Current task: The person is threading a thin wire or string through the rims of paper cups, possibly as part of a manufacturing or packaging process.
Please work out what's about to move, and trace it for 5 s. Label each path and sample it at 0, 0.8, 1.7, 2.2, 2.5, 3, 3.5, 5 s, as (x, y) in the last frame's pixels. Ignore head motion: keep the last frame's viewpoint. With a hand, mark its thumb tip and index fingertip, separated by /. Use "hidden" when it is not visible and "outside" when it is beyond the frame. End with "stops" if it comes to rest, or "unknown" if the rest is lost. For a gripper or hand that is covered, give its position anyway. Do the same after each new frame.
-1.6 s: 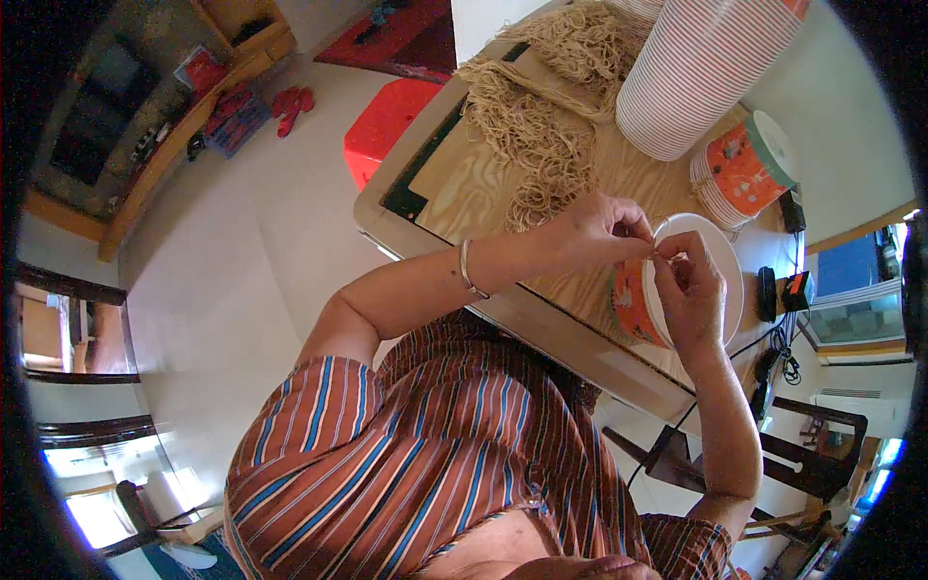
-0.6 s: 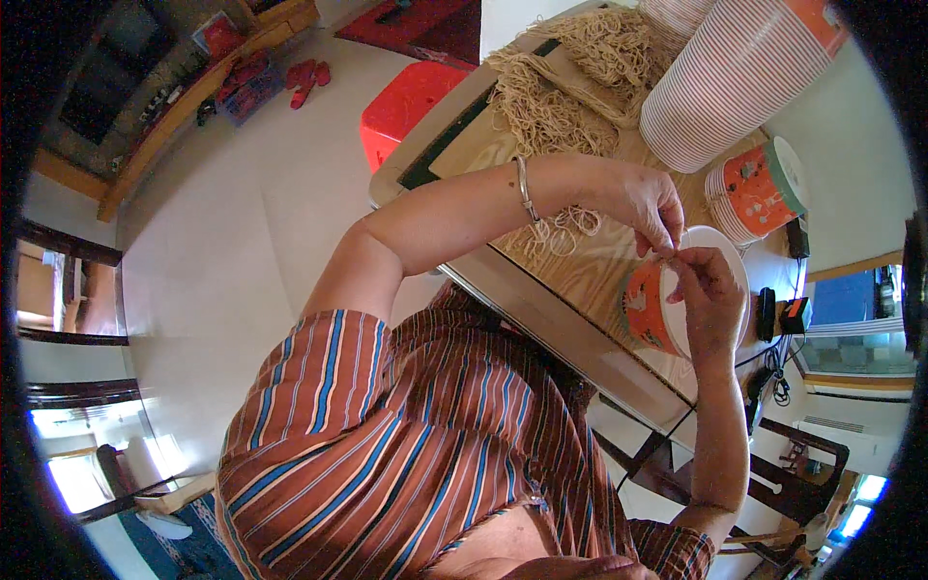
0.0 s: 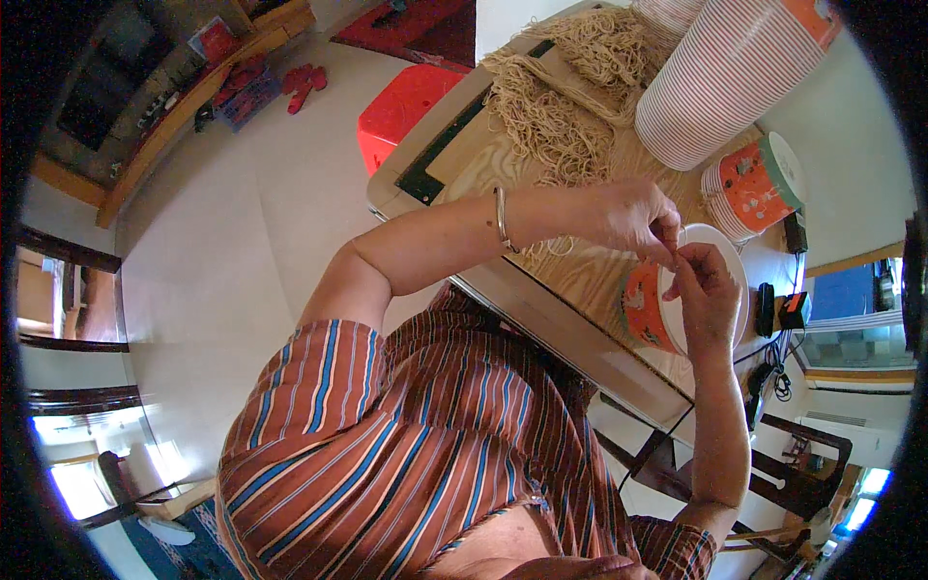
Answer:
left hand: (668, 272)/(662, 258) (659, 261)/(664, 254) (663, 266)/(670, 258) (667, 273)/(668, 261) (662, 271)/(666, 266) (664, 268)/(664, 260) (668, 272)/(666, 262) (645, 262)/(647, 252)
right hand: (677, 258)/(675, 256) (678, 265)/(681, 256) (680, 263)/(677, 267) (687, 261)/(679, 266) (686, 265)/(683, 271) (679, 266)/(684, 261) (684, 265)/(688, 262) (688, 278)/(693, 275)

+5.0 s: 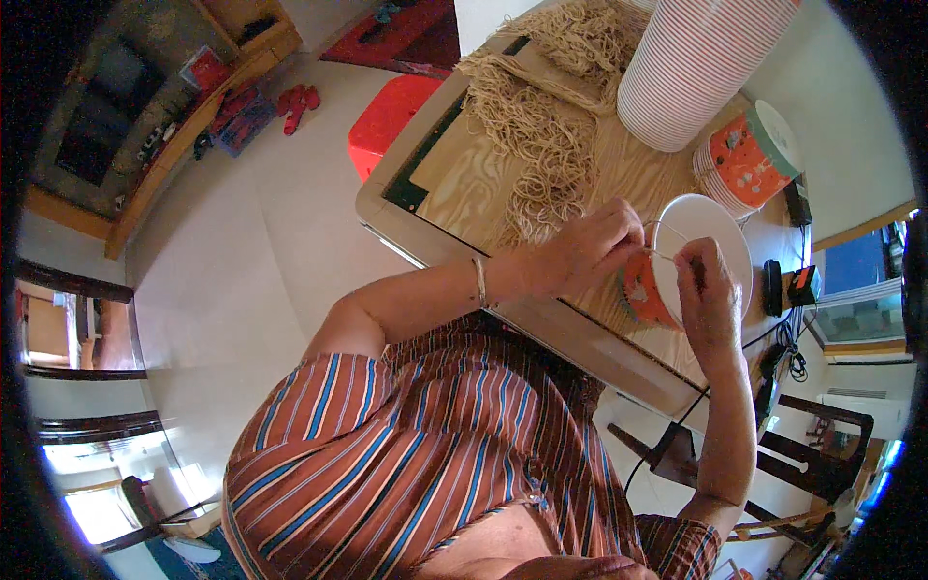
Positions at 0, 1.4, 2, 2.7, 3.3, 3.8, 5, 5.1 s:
piece of beige twine: (663, 255) (667, 250) (666, 254) (674, 262) (683, 263) (698, 257) stops
left hand: (635, 250)/(635, 240) (651, 259)/(646, 248) (653, 265)/(660, 245) (650, 274)/(654, 269) (651, 286)/(659, 276) (650, 271)/(656, 264) (638, 252)/(654, 239) (639, 250)/(659, 237)
right hand: (681, 263)/(686, 259) (683, 247)/(688, 246) (673, 246)/(678, 246) (697, 241)/(702, 225) (707, 230)/(710, 217) (739, 222)/(745, 214) (756, 228)/(757, 223) (755, 229)/(757, 224)

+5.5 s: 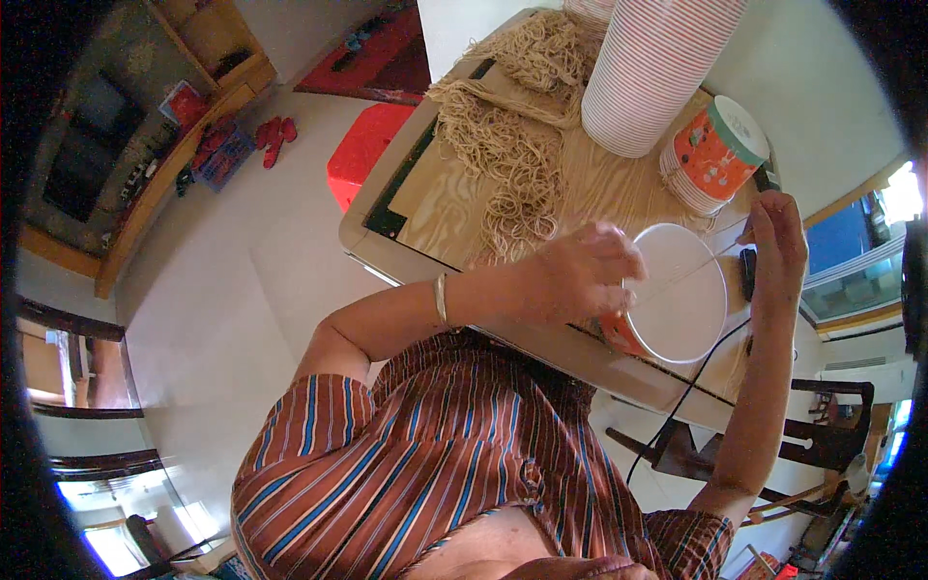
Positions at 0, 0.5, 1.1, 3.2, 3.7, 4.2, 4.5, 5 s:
orange paper cup with white interior: (666, 293) (647, 259) (641, 269) stops
piece of beige twine: (696, 267) (720, 250) (674, 210) (647, 228) (640, 254) (648, 252) (645, 256) (642, 258)
left hand: (613, 306)/(632, 297) (659, 337)/(669, 316) (659, 220)/(662, 226) (633, 225)/(631, 216) (626, 212)/(630, 200) (671, 216)/(641, 219) (654, 213)/(635, 212) (655, 215)/(641, 222)
right hand: (756, 203)/(754, 201) (758, 159)/(749, 160) (754, 176)/(745, 198) (642, 229)/(651, 199) (647, 225)/(649, 229) (655, 228)/(656, 231) (652, 228)/(655, 227) (658, 232)/(662, 231)

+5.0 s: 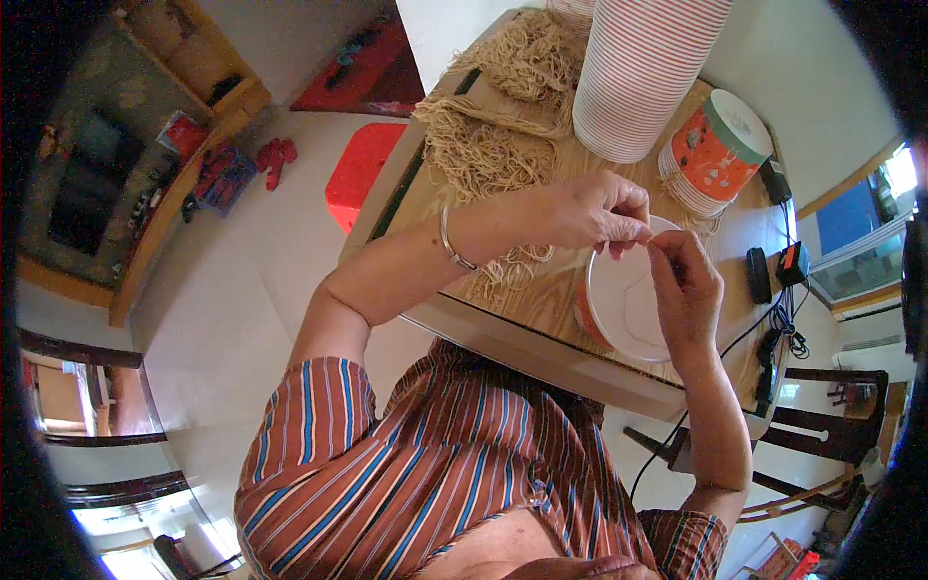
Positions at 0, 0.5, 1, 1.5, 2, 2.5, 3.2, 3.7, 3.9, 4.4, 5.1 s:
orange paper cup with white interior: (635, 290) (635, 290) (635, 290) (654, 294) (654, 318) (658, 325) (662, 326) (662, 327) (662, 327) (665, 325) (673, 317)
piece of beige twine: (638, 280) (635, 281) (640, 281) (637, 293) (633, 315) (634, 320) (632, 299) (633, 297) (633, 297) (646, 288) (649, 285)
left hand: (649, 235)/(635, 243) (637, 247)/(632, 242) (638, 237)/(637, 228) (636, 224)/(631, 215) (625, 259)/(627, 233) (614, 300)/(605, 286) (616, 307)/(608, 295) (617, 301)/(607, 295) (615, 303)/(606, 296) (621, 299)/(607, 289) (654, 283)/(626, 286)
right hand: (654, 251)/(658, 249) (657, 249)/(658, 247) (658, 248)/(662, 243) (659, 251)/(655, 261) (649, 278)/(641, 288) (653, 296)/(644, 307) (644, 289)/(634, 300) (645, 288)/(633, 298) (645, 286)/(632, 295) (658, 290)/(651, 298) (656, 291)/(648, 295)

